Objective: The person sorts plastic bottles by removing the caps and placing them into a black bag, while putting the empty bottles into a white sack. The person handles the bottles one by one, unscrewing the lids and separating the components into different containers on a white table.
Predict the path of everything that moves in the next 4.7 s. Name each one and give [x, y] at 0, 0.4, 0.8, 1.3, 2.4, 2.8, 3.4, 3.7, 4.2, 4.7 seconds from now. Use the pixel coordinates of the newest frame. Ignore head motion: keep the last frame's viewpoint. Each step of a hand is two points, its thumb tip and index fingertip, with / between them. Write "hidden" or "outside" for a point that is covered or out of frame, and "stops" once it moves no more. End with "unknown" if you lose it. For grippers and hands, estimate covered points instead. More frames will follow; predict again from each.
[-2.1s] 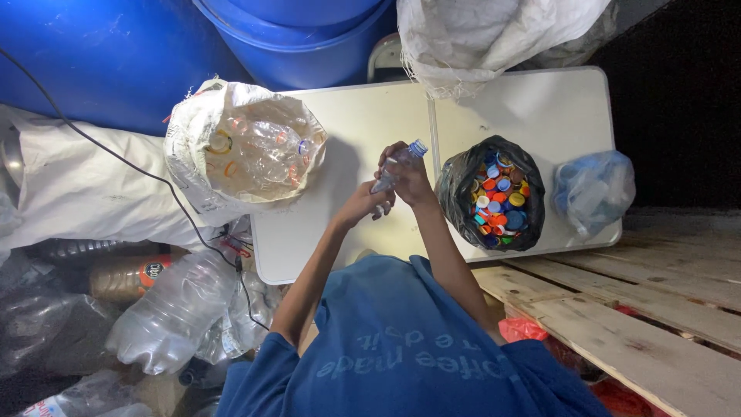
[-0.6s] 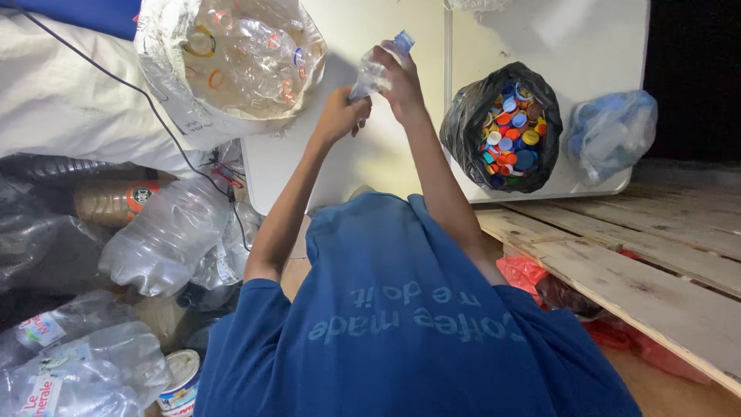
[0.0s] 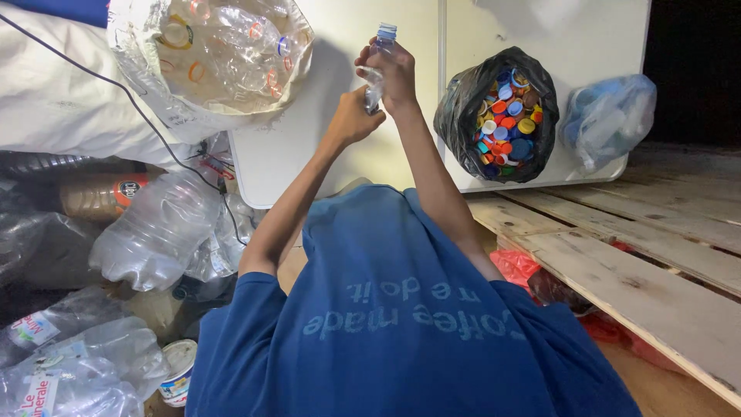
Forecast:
clear bottle with blue neck ring: [379, 70] [383, 70] [388, 64] [382, 82] [369, 98] [349, 110] [349, 92] [336, 81] [219, 71] hidden
left hand: [382, 111]/[372, 100] [381, 119]/[374, 116] [389, 109]/[379, 104] [384, 125]/[377, 122] [337, 95]/[348, 69] [335, 95]/[338, 83] [336, 80]/[343, 62] [299, 79]/[308, 43] [161, 84]/[133, 64] [151, 100]/[114, 61]
right hand: [370, 59]/[371, 43] [382, 65]/[375, 46] [383, 51]/[381, 45] [380, 69]/[378, 67] [379, 108]/[366, 88] [345, 127]/[342, 124] [348, 118]/[351, 105] [340, 96]/[341, 72] [236, 88]/[216, 54] [164, 97]/[139, 78]

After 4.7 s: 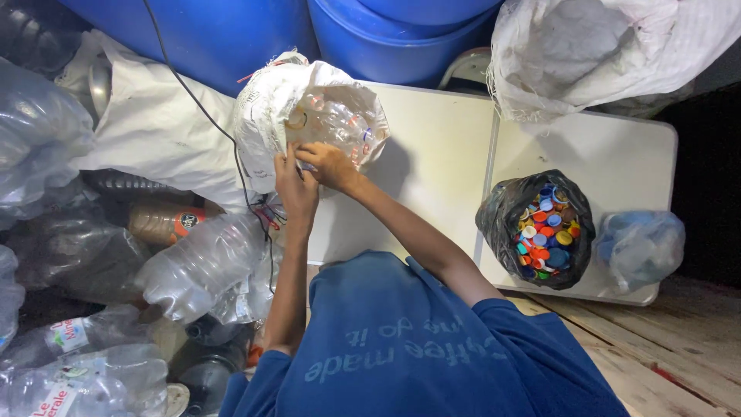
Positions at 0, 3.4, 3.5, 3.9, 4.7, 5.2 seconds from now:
clear bottle with orange neck ring: hidden hidden hidden [567, 84] [455, 189] [458, 199]
yellow bottle cap: hidden hidden hidden [584, 74] [465, 176] hidden
left hand: [303, 173]/[290, 140] [612, 7]/outside unknown
right hand: [304, 170]/[294, 153] [632, 28]/[657, 18] [631, 37]/[647, 32] [551, 128]/[569, 124] [482, 193]/[496, 175] [470, 178]/[475, 186]

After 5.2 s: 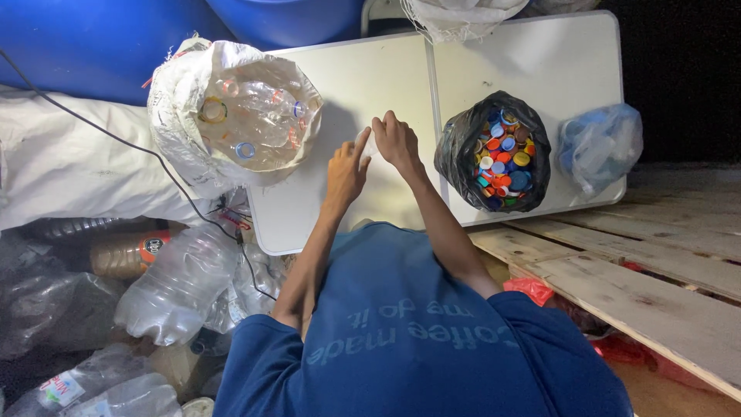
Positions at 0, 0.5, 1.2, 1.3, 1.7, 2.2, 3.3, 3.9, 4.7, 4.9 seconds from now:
clear bottle with orange neck ring: [369, 146] [373, 153] [374, 156] [371, 157] [370, 152] [367, 147] [383, 147] [388, 169] [386, 151] [382, 149]
yellow bottle cap: hidden hidden [396, 161] [393, 169] [385, 174] [482, 157] hidden hidden hidden hidden
left hand: [369, 162]/[367, 131] [374, 171]/[371, 135] [364, 175]/[354, 143] [359, 164]/[338, 137] [366, 181]/[350, 159] [420, 160]/[421, 160] [397, 166]/[413, 155] [396, 177]/[380, 153] [386, 180]/[380, 154] [387, 173]/[369, 147]
right hand: [377, 121]/[386, 128] [380, 128]/[388, 131] [385, 163]/[382, 161] [389, 160]/[388, 160] [386, 162]/[391, 167] [465, 156]/[479, 149] [452, 173]/[451, 166] [398, 172]/[401, 166] [383, 133]/[388, 132] [378, 128]/[383, 130]

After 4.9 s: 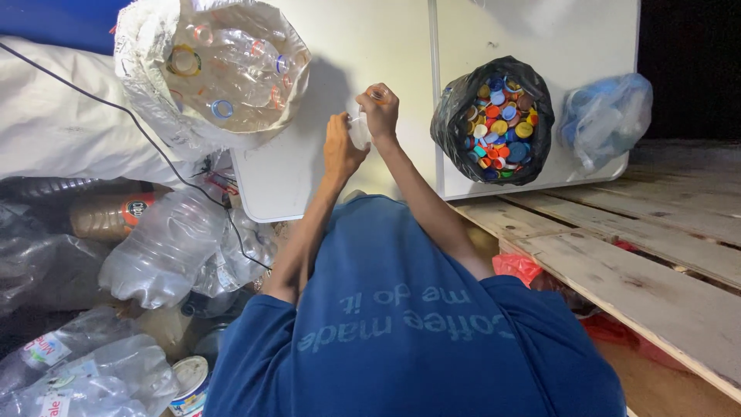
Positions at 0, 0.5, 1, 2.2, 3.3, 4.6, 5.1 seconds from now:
clear bottle with orange neck ring: [362, 122] [366, 137] [370, 129] [385, 190] [369, 150] [218, 117] [219, 77]
left hand: [368, 147]/[348, 119] [358, 149]/[386, 162] [364, 147]/[372, 149] [364, 191]/[383, 205] [353, 163]/[362, 158] [138, 108]/[133, 110] [141, 119]/[134, 117]
right hand: [359, 98]/[364, 100] [372, 111]/[368, 114] [367, 110]/[367, 105] [386, 148]/[381, 166] [375, 154]/[361, 131] [201, 135]/[167, 108] [187, 93]/[170, 81]

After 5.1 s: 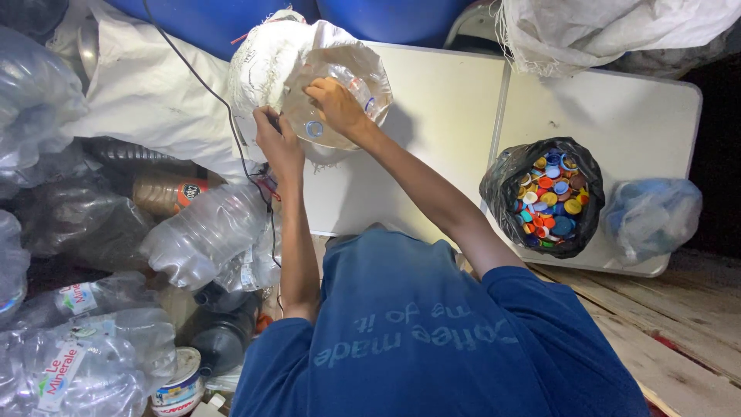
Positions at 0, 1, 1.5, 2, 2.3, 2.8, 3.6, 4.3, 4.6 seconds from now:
small crumpled clear bottle: hidden hidden hidden hidden hidden hidden [613, 71] [432, 172] [431, 169]
red bottle cap: hidden hidden hidden hidden hidden hidden [622, 85] [453, 190] [452, 185]
left hand: [280, 118]/[275, 115] [323, 119]/[297, 106] [330, 125]/[307, 119] [445, 141]/[428, 132] [534, 85]/[528, 71] [563, 19]/outside [530, 91]/[537, 62] [441, 178]/[431, 159] [441, 177]/[431, 158]
right hand: [315, 105]/[307, 92] [334, 98]/[334, 63] [386, 102]/[389, 71] [518, 137]/[532, 116] [587, 63]/[602, 42] outside [611, 75]/[625, 68] [449, 184]/[455, 183] [448, 183]/[454, 182]

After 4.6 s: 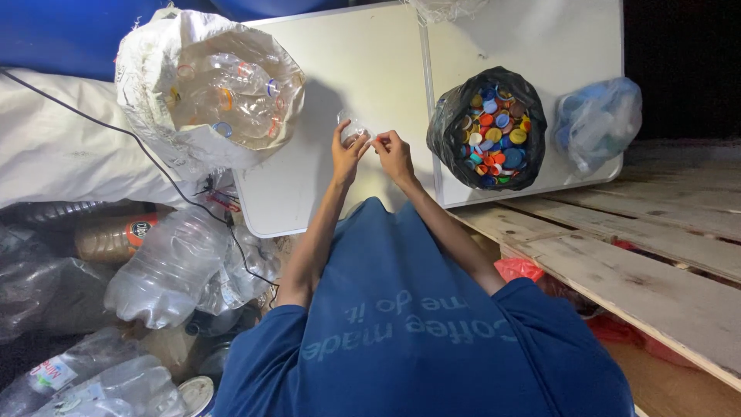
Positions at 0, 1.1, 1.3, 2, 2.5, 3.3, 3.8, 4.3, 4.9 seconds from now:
small crumpled clear bottle: [353, 132] [347, 129] [354, 142] [354, 131] [354, 131] [354, 131] [366, 126] [359, 121] [349, 116]
red bottle cap: [376, 141] [373, 137] [374, 146] [412, 145] [492, 143] hidden hidden hidden hidden
left hand: [364, 138]/[349, 121] [362, 139]/[353, 124] [367, 152]/[348, 142] [410, 145]/[407, 133] [473, 147]/[487, 135] [432, 137]/[440, 112] [361, 146]/[353, 129] [354, 144]/[337, 127] [351, 122]/[340, 109]
right hand: [371, 141]/[378, 138] [367, 140]/[373, 134] [364, 149]/[371, 144] [408, 150]/[411, 139] [487, 146]/[501, 136] [448, 130]/[455, 115] [367, 143]/[376, 118] [363, 141]/[366, 124] [368, 126]/[360, 112]

